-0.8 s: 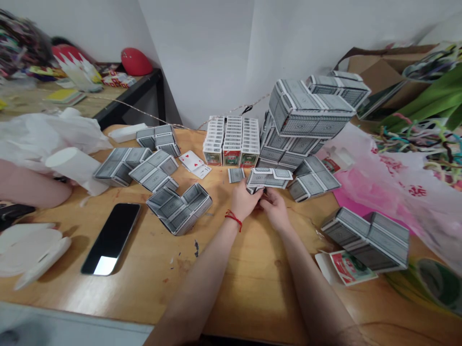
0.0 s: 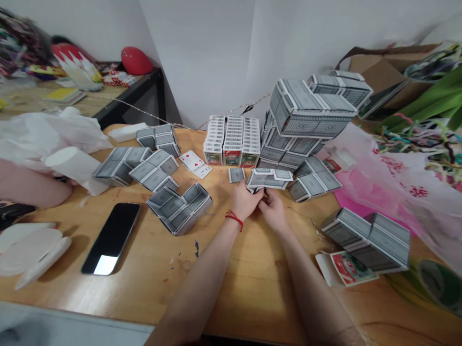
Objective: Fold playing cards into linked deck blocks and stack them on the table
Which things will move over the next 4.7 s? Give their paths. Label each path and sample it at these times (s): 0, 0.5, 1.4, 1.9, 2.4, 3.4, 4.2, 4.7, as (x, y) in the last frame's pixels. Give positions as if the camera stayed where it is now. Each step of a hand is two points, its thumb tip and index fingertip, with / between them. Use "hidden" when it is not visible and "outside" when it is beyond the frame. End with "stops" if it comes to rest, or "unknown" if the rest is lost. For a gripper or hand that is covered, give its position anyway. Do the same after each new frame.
shallow L-shaped playing-card lid: (268, 180) (261, 176) (263, 182) (254, 185) (254, 186) (279, 202) (248, 229) (247, 231)
left hand: (263, 189)/(257, 184) (256, 182)/(252, 176) (252, 189)/(255, 179) (261, 188)/(251, 180) (256, 186)/(251, 183) (254, 207)/(263, 200) (265, 193)/(268, 191) (262, 194)/(265, 195)
right hand: (259, 203)/(256, 189) (266, 193)/(262, 184) (280, 186)/(279, 187) (273, 192)/(271, 191) (269, 194)/(267, 194) (282, 191)/(273, 184) (265, 200)/(263, 182) (263, 201)/(259, 185)

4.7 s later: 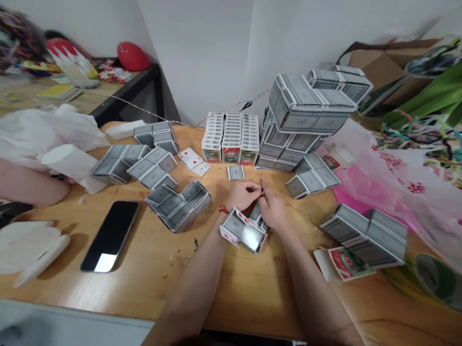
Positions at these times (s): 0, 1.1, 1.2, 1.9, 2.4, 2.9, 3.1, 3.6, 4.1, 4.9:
shallow L-shaped playing-card lid: (246, 228) (267, 226) (264, 226) (255, 227) (253, 227) (250, 228) (250, 229) (246, 230) (246, 231) hidden

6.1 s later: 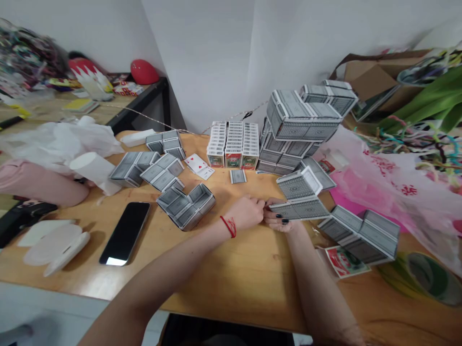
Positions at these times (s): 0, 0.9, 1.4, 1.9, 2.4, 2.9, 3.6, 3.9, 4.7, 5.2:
shallow L-shaped playing-card lid: (299, 199) (301, 197) (306, 201) (261, 196) (249, 189) (248, 188) (252, 183) (254, 187) (276, 195) (283, 196)
open L-shaped playing-card box: (186, 207) (186, 207) (186, 207) (186, 207) (186, 207) (186, 207) (186, 207) (186, 207) (191, 207) (226, 205)
left hand: (261, 213)/(259, 213) (258, 204)/(254, 207) (248, 193)/(246, 195) (244, 190)/(245, 196) (239, 190)/(238, 186) (241, 192)/(237, 176) (239, 188)/(240, 180) (242, 190)/(245, 184) (192, 197)/(208, 180) (222, 185)/(225, 187)
right hand: (263, 203)/(277, 211) (268, 203)/(278, 209) (268, 201)/(256, 199) (288, 186)/(280, 186) unknown

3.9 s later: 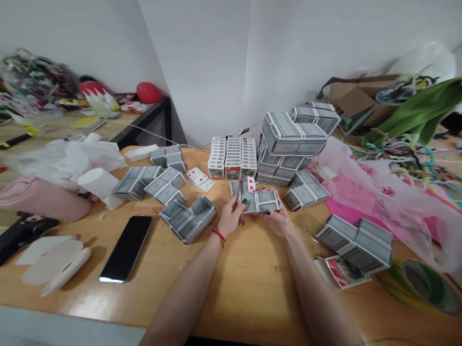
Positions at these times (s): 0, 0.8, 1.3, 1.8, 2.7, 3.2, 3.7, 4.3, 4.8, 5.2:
shallow L-shaped playing-card lid: (254, 198) (275, 206) (282, 207) (281, 204) (278, 215) (265, 201) (268, 198) (265, 201) stops
open L-shaped playing-card box: (187, 218) (194, 220) (227, 216) (242, 210) (241, 199) (239, 192) (242, 198) stops
left hand: (242, 201)/(245, 195) (194, 209)/(210, 193) (223, 197)/(226, 199) (237, 226)/(229, 194) unknown
right hand: (268, 212)/(268, 193) (298, 196)/(286, 191) (306, 198)/(293, 192) (303, 199)/(293, 190) (290, 200)/(280, 199) (271, 187)/(269, 177) (272, 188)/(277, 176) (266, 189)/(266, 177) stops

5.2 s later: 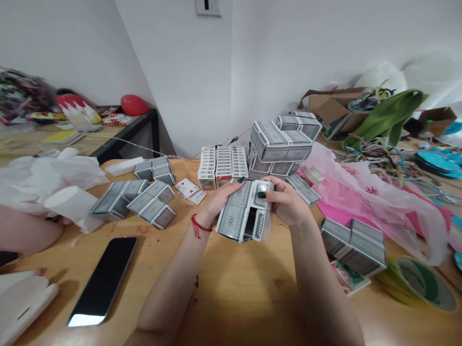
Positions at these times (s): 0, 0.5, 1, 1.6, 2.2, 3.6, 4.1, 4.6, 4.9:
shallow L-shaped playing-card lid: (259, 210) (260, 209) (266, 210) (270, 212) (257, 185) (242, 195) (254, 201) (280, 208) (259, 202)
open L-shaped playing-card box: (234, 210) (235, 209) (233, 208) (238, 209) (231, 193) (223, 215) (230, 221) (236, 214) (241, 221)
left hand: (244, 182)/(250, 188) (243, 180)/(251, 182) (240, 181)/(243, 176) (245, 184)/(247, 179) (222, 171)/(224, 169) (201, 204)/(206, 195) (230, 215)/(216, 197) (239, 223)/(222, 196) (230, 220)/(223, 201)
right hand: (262, 196)/(261, 184) (260, 197)/(260, 187) (259, 199)/(261, 186) (261, 199)/(262, 186) (274, 178)/(282, 168) (240, 216)/(240, 210) (250, 220)/(253, 213) (262, 221)/(264, 217) (260, 217)/(260, 208)

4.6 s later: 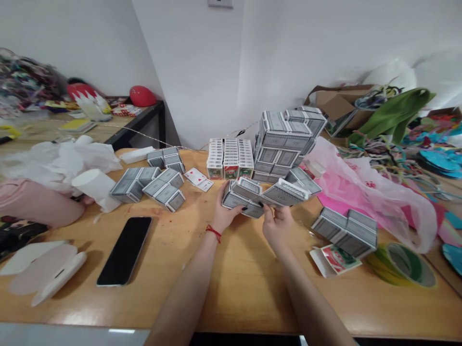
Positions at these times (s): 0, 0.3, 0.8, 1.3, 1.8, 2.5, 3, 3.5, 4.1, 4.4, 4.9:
shallow L-shaped playing-card lid: (283, 194) (264, 189) (256, 192) (254, 194) (251, 197) (251, 201) stops
open L-shaped playing-card box: (242, 199) (247, 205) (247, 212) (245, 213) (244, 214) (246, 215) stops
left hand: (245, 206)/(230, 183) (236, 204)/(231, 187) (234, 205)/(235, 200) (232, 205)/(232, 200) (232, 206)/(231, 203) (230, 216)/(225, 218) stops
right hand: (266, 206)/(268, 202) (263, 202)/(264, 195) (258, 205)/(260, 197) (257, 206)/(261, 195) (257, 210)/(258, 197) (264, 212)/(263, 204) (266, 213)/(271, 210) (265, 213)/(270, 207) (265, 213)/(271, 209) stops

